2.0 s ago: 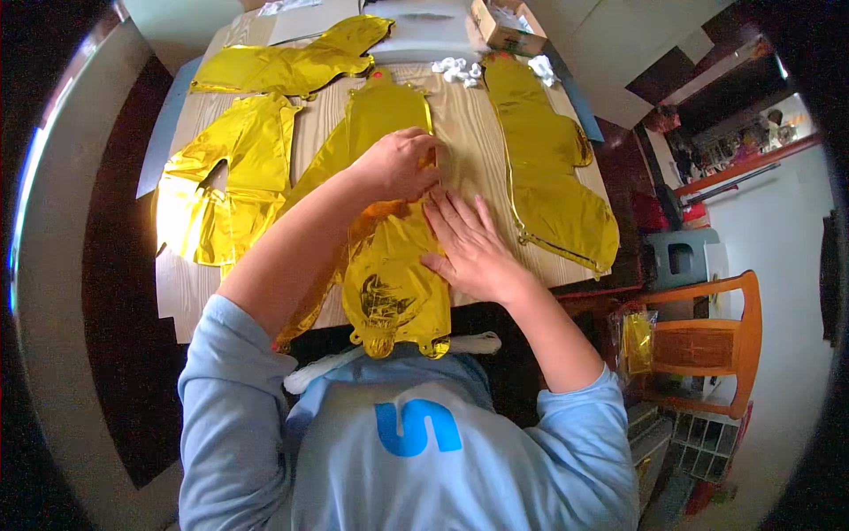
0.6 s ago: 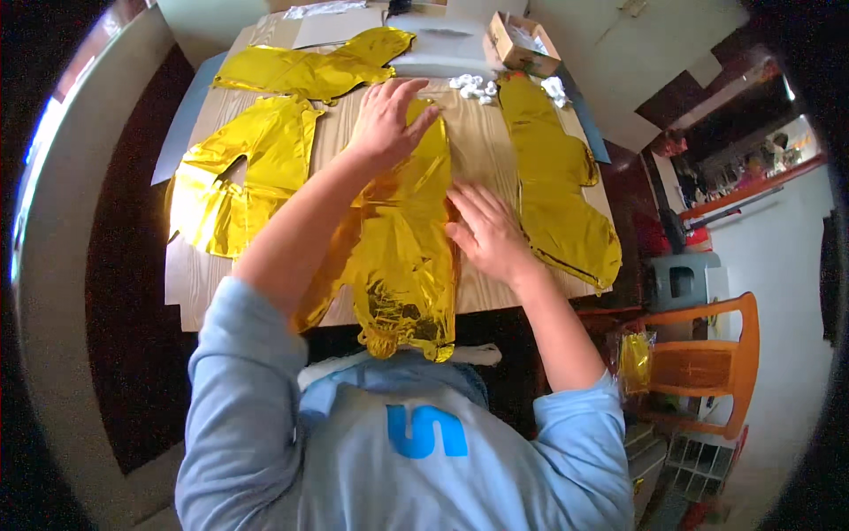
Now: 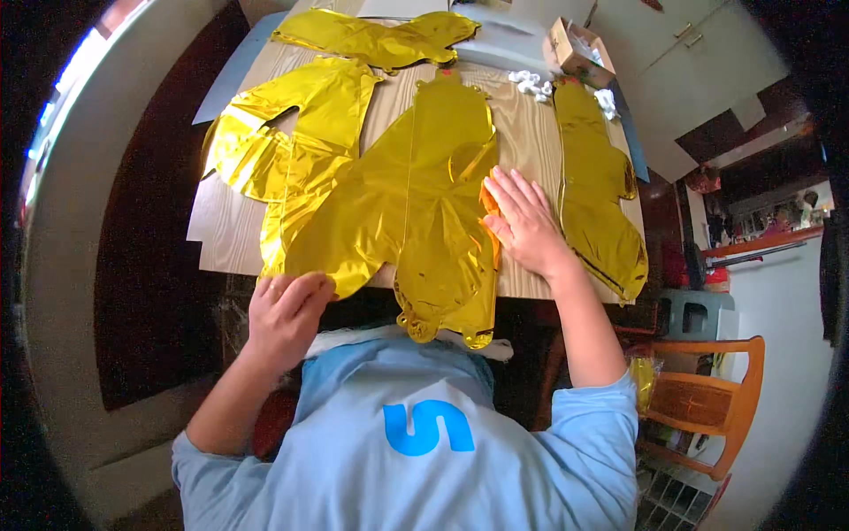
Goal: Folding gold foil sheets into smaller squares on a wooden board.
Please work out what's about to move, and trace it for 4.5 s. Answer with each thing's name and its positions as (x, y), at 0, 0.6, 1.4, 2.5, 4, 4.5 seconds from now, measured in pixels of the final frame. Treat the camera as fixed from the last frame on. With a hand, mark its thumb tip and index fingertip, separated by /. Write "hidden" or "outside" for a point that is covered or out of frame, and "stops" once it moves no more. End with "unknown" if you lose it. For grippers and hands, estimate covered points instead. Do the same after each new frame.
gold foil letter balloon: (431, 206) (445, 205) (449, 206) (449, 209) (455, 200) (453, 199)
left hand: (321, 305)/(328, 284) (414, 196)/(411, 146) (403, 226)/(418, 187) (409, 231)/(424, 183) (407, 224)/(422, 178) (408, 136)/(410, 110)
right hand: (488, 219)/(491, 180) (486, 218)/(488, 181) (487, 219)/(487, 181) (481, 246)/(479, 217) (404, 283)/(402, 249) (405, 278)/(400, 242)

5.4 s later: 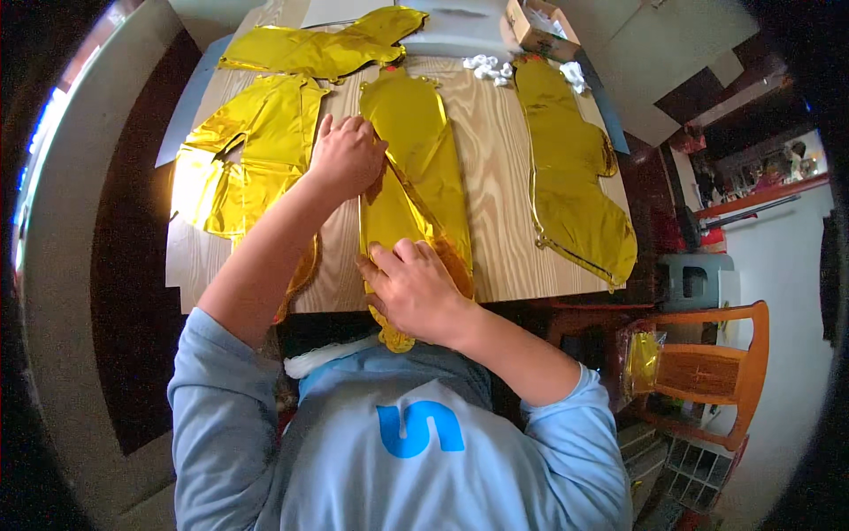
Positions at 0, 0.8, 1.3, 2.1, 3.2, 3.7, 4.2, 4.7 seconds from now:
left hand: (384, 148)/(369, 131) (384, 146)/(359, 113) (403, 215)/(382, 164) (412, 223)/(404, 173) (449, 184)/(454, 156) (448, 158)/(450, 134) (448, 160)/(454, 130) (390, 158)/(390, 121)
right hand: (374, 297)/(363, 261) (417, 275)/(420, 220) (438, 226)/(446, 176) (427, 235)/(427, 185) (432, 235)/(436, 192) (434, 257)/(441, 199) (463, 344)/(463, 277) (438, 240)/(436, 191)

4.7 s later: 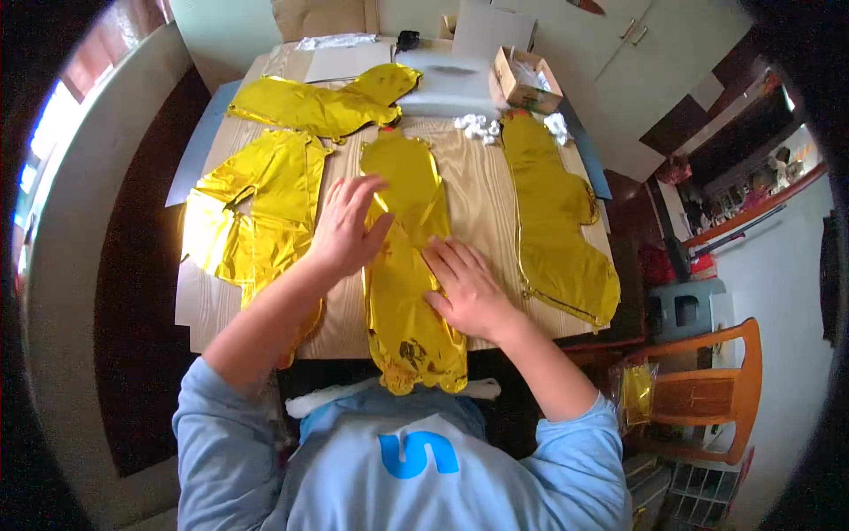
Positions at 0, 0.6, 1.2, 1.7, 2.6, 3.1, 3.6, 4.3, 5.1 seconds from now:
gold foil letter balloon: (409, 252) (407, 243) (396, 237) (393, 224) (407, 229) (408, 265) (414, 344) (417, 364) (422, 335)
printed FALL packaging card: (348, 62) (348, 62) (348, 62) (348, 64) (441, 86) (434, 184) (404, 276) (418, 296) (414, 286)
left hand: (388, 218)/(388, 184) (396, 281)/(393, 234) (305, 93)/(304, 78) (312, 89)/(319, 83) (373, 132)/(374, 126) (398, 357)/(393, 300) (364, 382)/(371, 347) (371, 356)/(384, 338) (368, 345)/(372, 342)
right hand: (432, 293)/(430, 248) (438, 252)/(433, 230) (408, 217)/(408, 201) (410, 230)/(407, 208) (435, 178)/(436, 160) (485, 216)/(487, 209) (498, 342)/(472, 312) (464, 366)/(455, 352) (462, 333)/(482, 315)

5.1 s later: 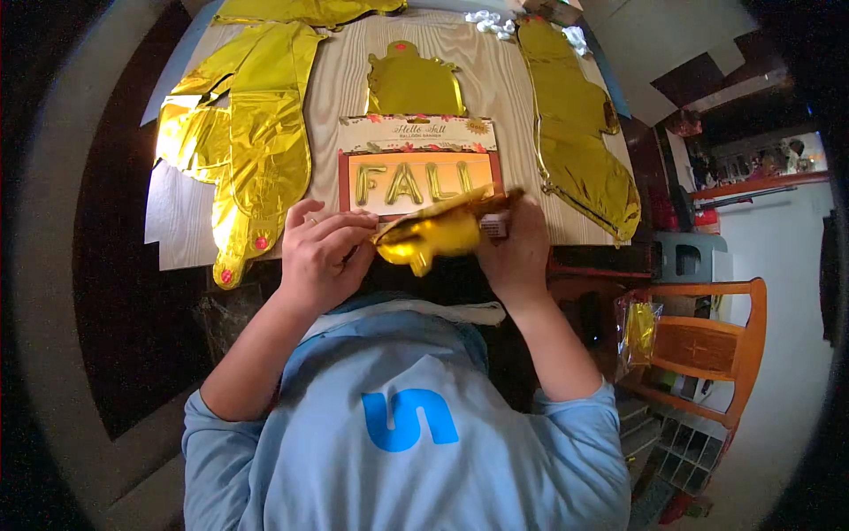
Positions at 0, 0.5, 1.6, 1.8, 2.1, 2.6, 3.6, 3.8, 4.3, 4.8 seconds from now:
gold foil letter balloon: (427, 228) (418, 193) (451, 212) (457, 223) (430, 222) (427, 204) (424, 195) (421, 190) (421, 185) (421, 182)
printed FALL packaging card: (419, 170) (418, 190) (450, 214) (453, 212) (421, 209) (417, 209) (413, 200) stops
left hand: (363, 240)/(368, 235) (356, 256)/(358, 242) (386, 280)/(407, 252) (381, 275)/(406, 245) (365, 272)/(391, 251) (385, 279)/(388, 243) (386, 280)/(390, 250) (384, 280)/(388, 252) (378, 266)/(384, 248) (370, 265)/(377, 258)
right hand: (474, 229)/(498, 209) (433, 260)/(432, 238) (501, 290)/(512, 216) (500, 302)/(497, 235) (457, 290)/(446, 273) (478, 280)/(486, 266) (467, 263)/(461, 231) (465, 260)/(458, 229) (469, 246)/(460, 221) (474, 257)/(463, 232)

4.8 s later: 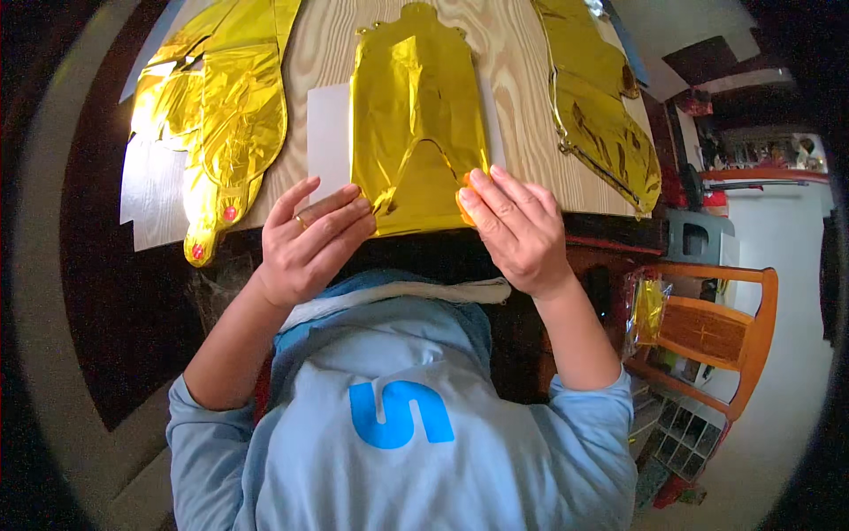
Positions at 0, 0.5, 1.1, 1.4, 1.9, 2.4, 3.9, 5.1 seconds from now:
gold foil letter balloon: (418, 133) outside (418, 95) (417, 86) (431, 119) (412, 60) (410, 86) (401, 106)
printed FALL packaging card: (405, 154) outside (402, 123) (406, 117) (411, 124) (407, 115) (441, 201) (399, 181)
left hand: (358, 230)/(366, 221) (317, 60)/(337, 25) (347, 208)/(373, 184) (343, 210)/(365, 178) (432, 121)/(460, 78) (457, 143)/(457, 71) (396, 190)/(414, 123) (394, 203)/(372, 127)
right hand: (480, 220)/(468, 192) (583, 89)/(579, 51) (491, 195)/(481, 153) (394, 234)/(380, 174) (397, 227)/(360, 183) (389, 232)/(374, 177) (530, 199)/(528, 212) (407, 195)/(433, 126)

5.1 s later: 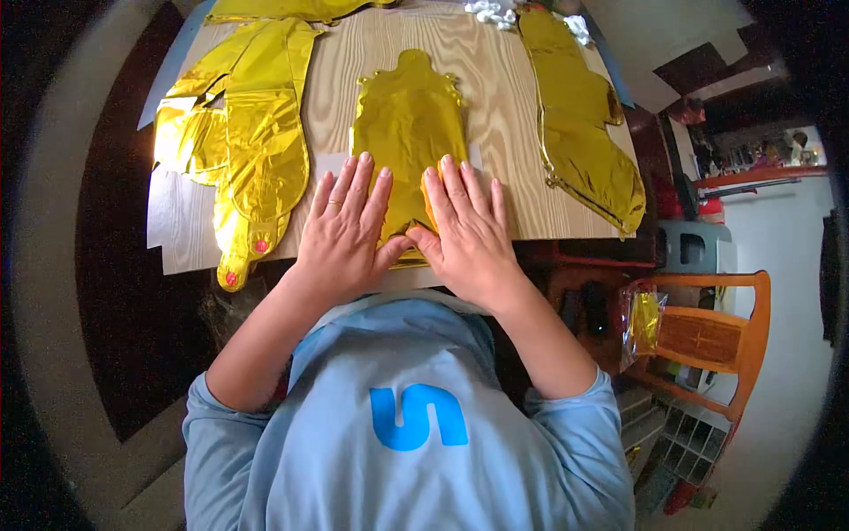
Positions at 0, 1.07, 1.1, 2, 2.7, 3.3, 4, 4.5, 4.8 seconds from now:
gold foil letter balloon: (409, 153) (404, 159) (406, 160) (409, 139) (406, 126) (410, 116) (440, 180) (436, 225) (422, 231)
printed FALL packaging card: (409, 219) (401, 221) (401, 221) (408, 195) (407, 192) (410, 188) (422, 237) (420, 276) (416, 285)
left hand: (405, 238)/(384, 172) (411, 227)/(376, 157) (410, 226)/(376, 156) (399, 188)/(379, 130) (394, 184)/(379, 129) (433, 205)/(397, 137) (421, 258)/(396, 179) (319, 200)/(329, 142) (371, 242)/(344, 166)
right hand: (416, 230)/(436, 170) (432, 197)/(433, 138) (444, 192)/(448, 134) (431, 186)/(458, 138) (403, 178)/(428, 124) (417, 182)/(442, 124) (502, 256)/(487, 260) (489, 281)/(479, 279) (483, 289)/(471, 275)

